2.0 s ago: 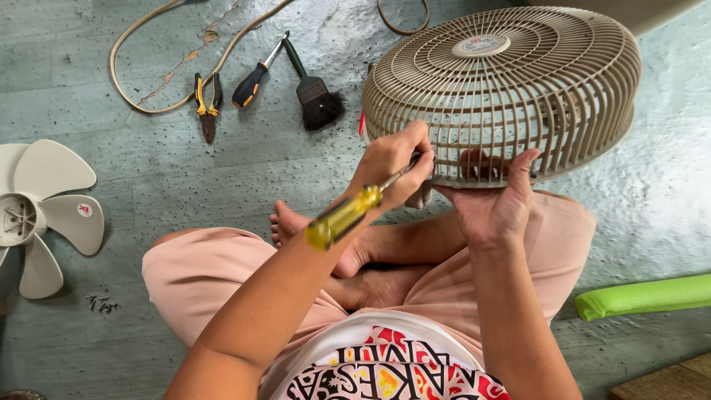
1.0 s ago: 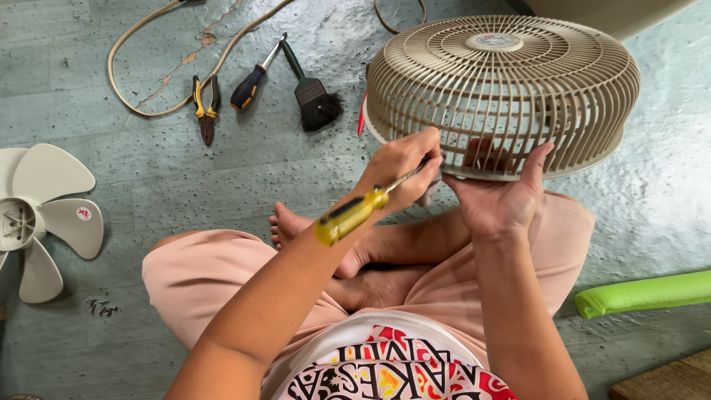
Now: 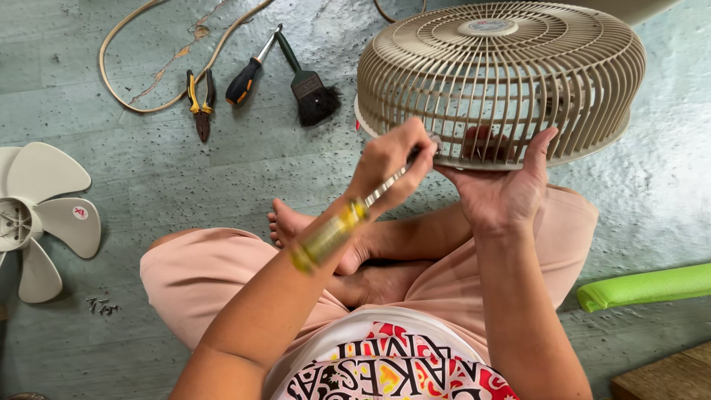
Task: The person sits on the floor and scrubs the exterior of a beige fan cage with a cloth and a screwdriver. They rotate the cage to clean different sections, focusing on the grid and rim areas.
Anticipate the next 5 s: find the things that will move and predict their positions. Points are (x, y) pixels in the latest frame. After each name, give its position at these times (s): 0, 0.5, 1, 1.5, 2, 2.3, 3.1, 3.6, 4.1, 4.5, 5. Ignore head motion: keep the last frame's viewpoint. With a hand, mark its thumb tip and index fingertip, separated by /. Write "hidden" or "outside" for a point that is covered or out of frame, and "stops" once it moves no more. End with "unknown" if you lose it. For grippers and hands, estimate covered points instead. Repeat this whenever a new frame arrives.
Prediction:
beige fan cage: (501, 84) (501, 84) (500, 83) (502, 84) (501, 85) (495, 87) (493, 85) (479, 86) (463, 90) (469, 71) (387, 55)
yellow-handled screwdriver: (355, 211) (318, 150) (337, 179) (373, 197) (364, 203) (401, 234) (382, 230) (327, 217) (291, 223) (300, 226) (294, 198)
gray cloth: (432, 148) (402, 192) (426, 162) (424, 193) hidden hidden hidden (393, 192) (387, 196) (402, 221) (421, 171)
left hand: (431, 150)/(423, 151) (421, 157)/(410, 155) (428, 158)/(418, 157) (430, 163)/(422, 158) (431, 175)/(423, 168) (436, 160)/(434, 163) (430, 176)/(426, 171) (401, 170)/(398, 170) (389, 176)/(382, 175) (405, 212)/(405, 205) (391, 132)/(387, 124)
right hand: (557, 132)/(497, 103) (553, 135)/(497, 105) (563, 138)/(505, 109) (534, 144)/(487, 116) (532, 143)/(490, 115) (528, 145)/(492, 118) (530, 150)/(488, 121) (539, 150)/(481, 117) (543, 129)/(490, 102) (556, 63)/(512, 77) (454, 81)/(444, 79)

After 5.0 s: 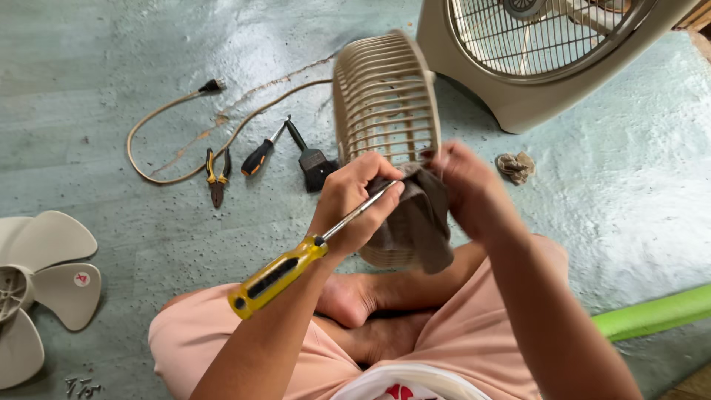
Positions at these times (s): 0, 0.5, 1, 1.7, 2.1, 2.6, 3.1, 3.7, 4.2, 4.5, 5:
beige fan cage: (387, 133) (403, 139) (414, 147) (405, 171) (421, 198) (440, 190) (428, 186) (409, 179) (386, 183) stops
yellow-handled screwdriver: (313, 247) (348, 251) (480, 254) (558, 263) (627, 284) (675, 260) (635, 255) (521, 278) (398, 278) (391, 285) (357, 279)
gray cloth: (422, 217) (448, 201) (523, 190) (431, 191) hidden hidden hidden (532, 188) (473, 184) (472, 191) (459, 203)
left hand: (396, 187)/(391, 181) (427, 171)/(419, 164) (501, 166)/(500, 154) (518, 160)/(513, 165) (561, 174)/(549, 187) (586, 163)/(580, 174) (570, 156)/(564, 164) (512, 166)/(505, 167) (439, 161)/(437, 157) (444, 165)/(440, 165) (441, 171)/(433, 165)
right hand: (440, 150)/(430, 150) (465, 166)/(457, 148) (517, 141)/(501, 132) (517, 140)/(499, 132) (548, 154)/(528, 149) (579, 154)/(563, 142) (556, 150)/(538, 142) (511, 144)/(498, 133) (492, 169)/(510, 162) (460, 228)/(467, 197) (463, 201)/(469, 187)

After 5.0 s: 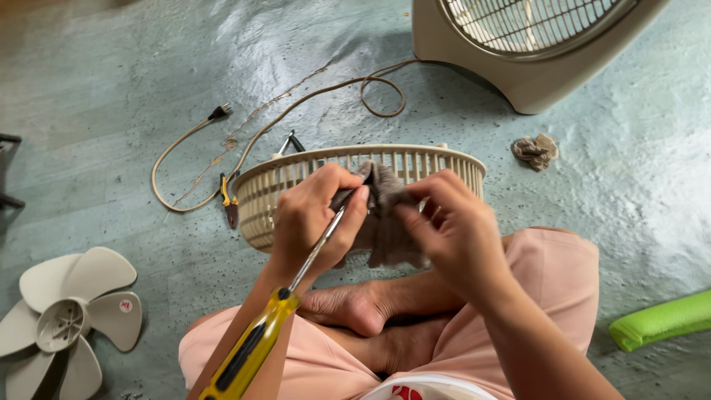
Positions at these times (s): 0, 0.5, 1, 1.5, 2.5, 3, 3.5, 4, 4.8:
beige fan cage: (361, 198) (361, 198) (361, 198) (366, 200) (374, 193) (379, 192) (380, 192) (379, 192) (376, 181)
yellow-handled screwdriver: (283, 300) (233, 291) (233, 297) (157, 292) (177, 191) (271, 99) (317, 65) (312, 17) (221, 95)
gray cloth: (391, 217) (416, 216) (362, 229) (326, 236) (301, 210) (308, 223) (312, 226) (314, 219) (321, 188)
left hand: (364, 188)/(354, 184) (368, 219)/(366, 209) (364, 207)/(347, 193) (300, 199)/(290, 190) (319, 178)/(324, 167) (361, 148)/(349, 148) (378, 132)/(356, 125) (374, 117)/(358, 118) (346, 131)/(330, 134)
right hand: (402, 213)/(406, 198) (455, 161)/(444, 154) (363, 278)/(355, 238) (381, 164)/(386, 181) (376, 171)/(368, 176) (379, 171)/(366, 161) (390, 159)/(375, 158) stops

